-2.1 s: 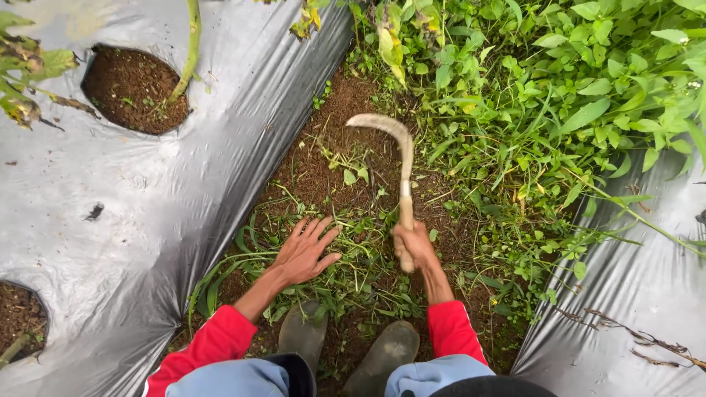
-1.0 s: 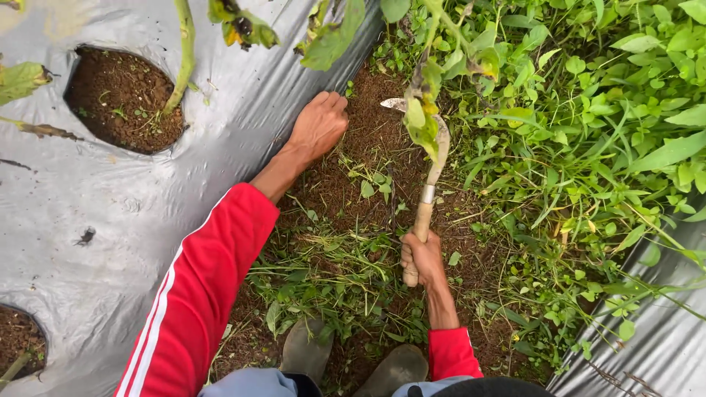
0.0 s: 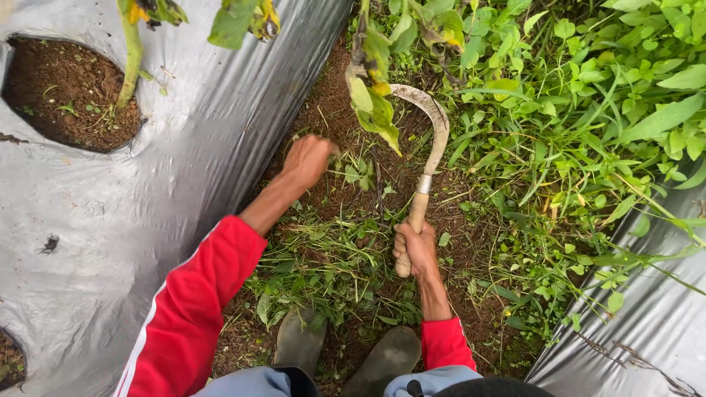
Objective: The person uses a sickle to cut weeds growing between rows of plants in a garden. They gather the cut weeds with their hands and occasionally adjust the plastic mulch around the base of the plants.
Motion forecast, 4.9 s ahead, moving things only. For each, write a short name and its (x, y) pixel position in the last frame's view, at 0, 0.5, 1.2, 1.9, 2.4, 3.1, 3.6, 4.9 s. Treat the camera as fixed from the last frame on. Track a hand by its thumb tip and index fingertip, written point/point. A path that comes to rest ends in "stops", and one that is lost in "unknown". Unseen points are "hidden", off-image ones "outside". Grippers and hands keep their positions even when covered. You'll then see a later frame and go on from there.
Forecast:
sickle with wooden handle: (425, 182) (419, 197) (406, 212) (432, 239) (511, 298) (494, 369) (516, 374) (458, 371)
pile of cut green weeds: (325, 262) (327, 271) (321, 270) (329, 261) (320, 249) stops
left hand: (319, 153)/(329, 158) (342, 237)/(350, 222) (326, 275)/(322, 243) (342, 290)/(337, 251) (378, 285)/(387, 257) (379, 299)/(397, 270) (369, 326)/(386, 295) (368, 321)/(391, 289)
right hand: (396, 227)/(403, 229) (390, 241)/(394, 242) (383, 258)/(386, 259) (403, 271)/(405, 278) (464, 317)/(462, 327) (448, 367)/(442, 373) (472, 366)/(462, 369) (418, 372)/(413, 385)

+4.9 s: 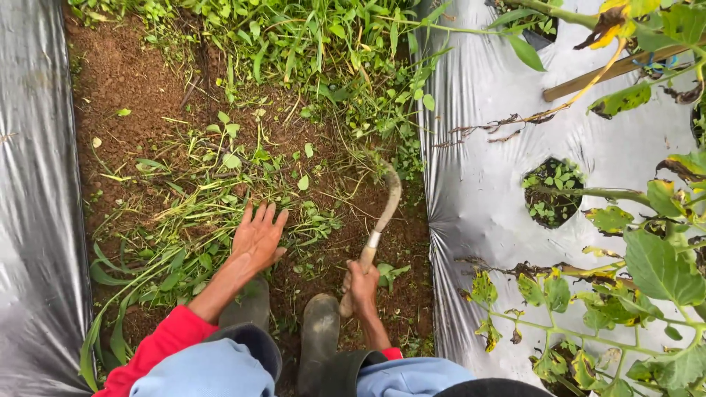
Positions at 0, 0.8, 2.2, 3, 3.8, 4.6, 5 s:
sickle with wooden handle: (375, 236) (396, 217) (373, 209) (374, 207) (392, 195) (416, 182) (414, 174)
right hand: (350, 261)/(351, 272) (364, 236)/(360, 243) (352, 239)/(349, 242) (352, 235)/(350, 242) (364, 216)/(360, 224) (381, 197)/(379, 198) (380, 192)/(378, 193)

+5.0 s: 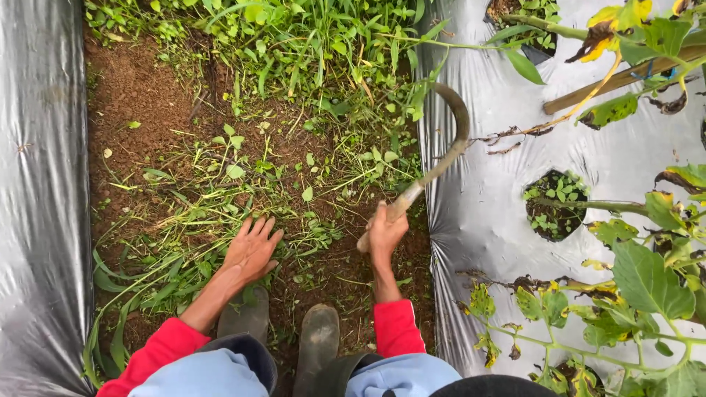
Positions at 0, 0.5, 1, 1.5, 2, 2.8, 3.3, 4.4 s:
sickle with wooden handle: (416, 187) (387, 184) (384, 207) (399, 204) (402, 188) (393, 194) (389, 213) (378, 208)
right hand: (382, 205)/(380, 206) (363, 212)/(361, 213) (359, 234)/(357, 237) (371, 229)/(369, 227) (374, 214)/(372, 215) (367, 220)/(365, 219) (359, 237)/(359, 239) (354, 238)/(353, 239)

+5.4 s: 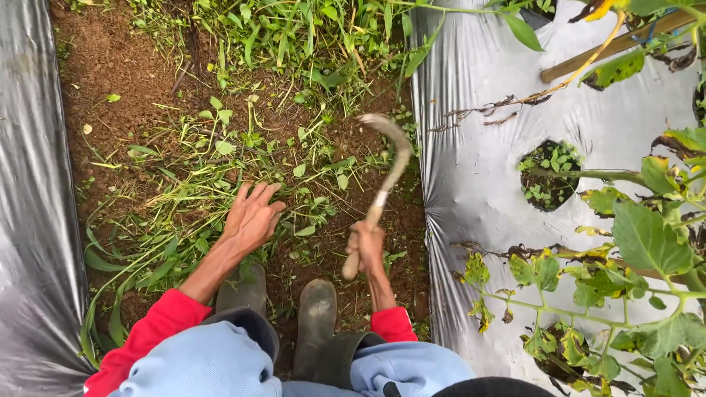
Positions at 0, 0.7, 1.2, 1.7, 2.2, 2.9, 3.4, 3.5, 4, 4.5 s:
sickle with wooden handle: (381, 197) (378, 198) (426, 221) (424, 218) (420, 216) (412, 247) (408, 241) (410, 237) (413, 213) (407, 216)
left hand: (276, 217)/(281, 210) (278, 217)/(286, 207) (296, 227)/(304, 212) (296, 228)/(304, 212) (307, 235)/(316, 219) (310, 242)/(319, 227) (311, 241)/(322, 223) (306, 242)/(315, 225) (306, 244)/(315, 227) (312, 244)/(321, 225)
right hand: (353, 227)/(354, 230) (350, 227)/(351, 228) (403, 247)/(403, 254) (410, 246)/(409, 250) (404, 243)/(404, 247) (390, 273)/(391, 276) (386, 268)/(387, 271) (390, 261)/(390, 262) (394, 237)/(394, 238) (385, 243)/(385, 247)

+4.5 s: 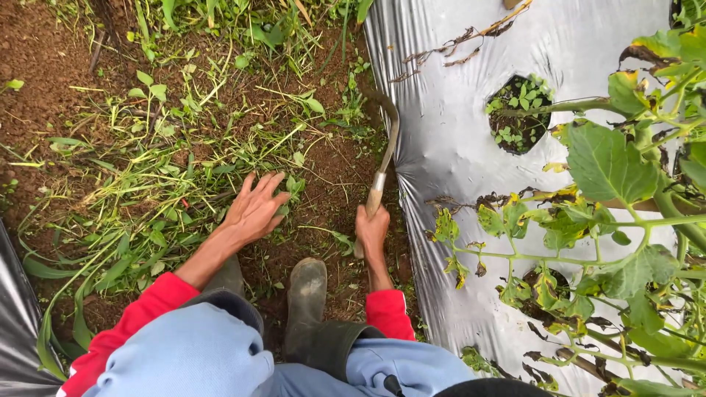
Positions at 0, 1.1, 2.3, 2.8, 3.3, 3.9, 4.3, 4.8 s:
sickle with wooden handle: (379, 179) (385, 219) (379, 158) (376, 151) (367, 158) (364, 165) (357, 175) (368, 156)
left hand: (279, 220)/(286, 199) (282, 220)/(291, 201) (281, 214)/(289, 190) (273, 215)/(280, 193) (267, 211)/(273, 188) (262, 209)/(267, 186) (261, 210)/(267, 187) (255, 207)/(261, 184)
right hand: (359, 209)/(360, 213) (369, 244)/(372, 247) (361, 190)/(363, 189) (358, 181)/(361, 179) (346, 188)/(344, 190) (346, 195)/(350, 195) (340, 205)/(341, 208) (343, 185)/(341, 188)

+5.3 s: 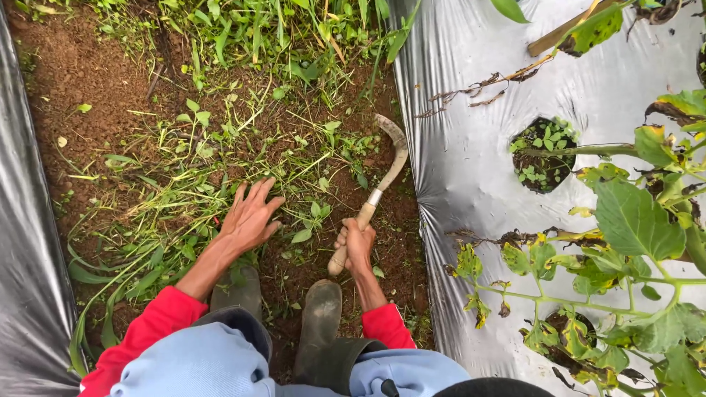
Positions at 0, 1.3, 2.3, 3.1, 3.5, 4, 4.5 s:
sickle with wooden handle: (375, 195) (345, 177) (379, 156) stops
left hand: (275, 227)/(281, 203) (268, 205)/(276, 183) (411, 152)/(440, 141) (462, 174)/(511, 135) (459, 177)/(509, 134) (458, 178)/(509, 132) (456, 182)/(510, 136)
right hand: (345, 221)/(345, 223) (323, 212)/(328, 216) (521, 152)/(546, 163) (541, 176)/(558, 179) (562, 167)/(574, 172) (544, 173)/(548, 171) (545, 191)/(548, 186)

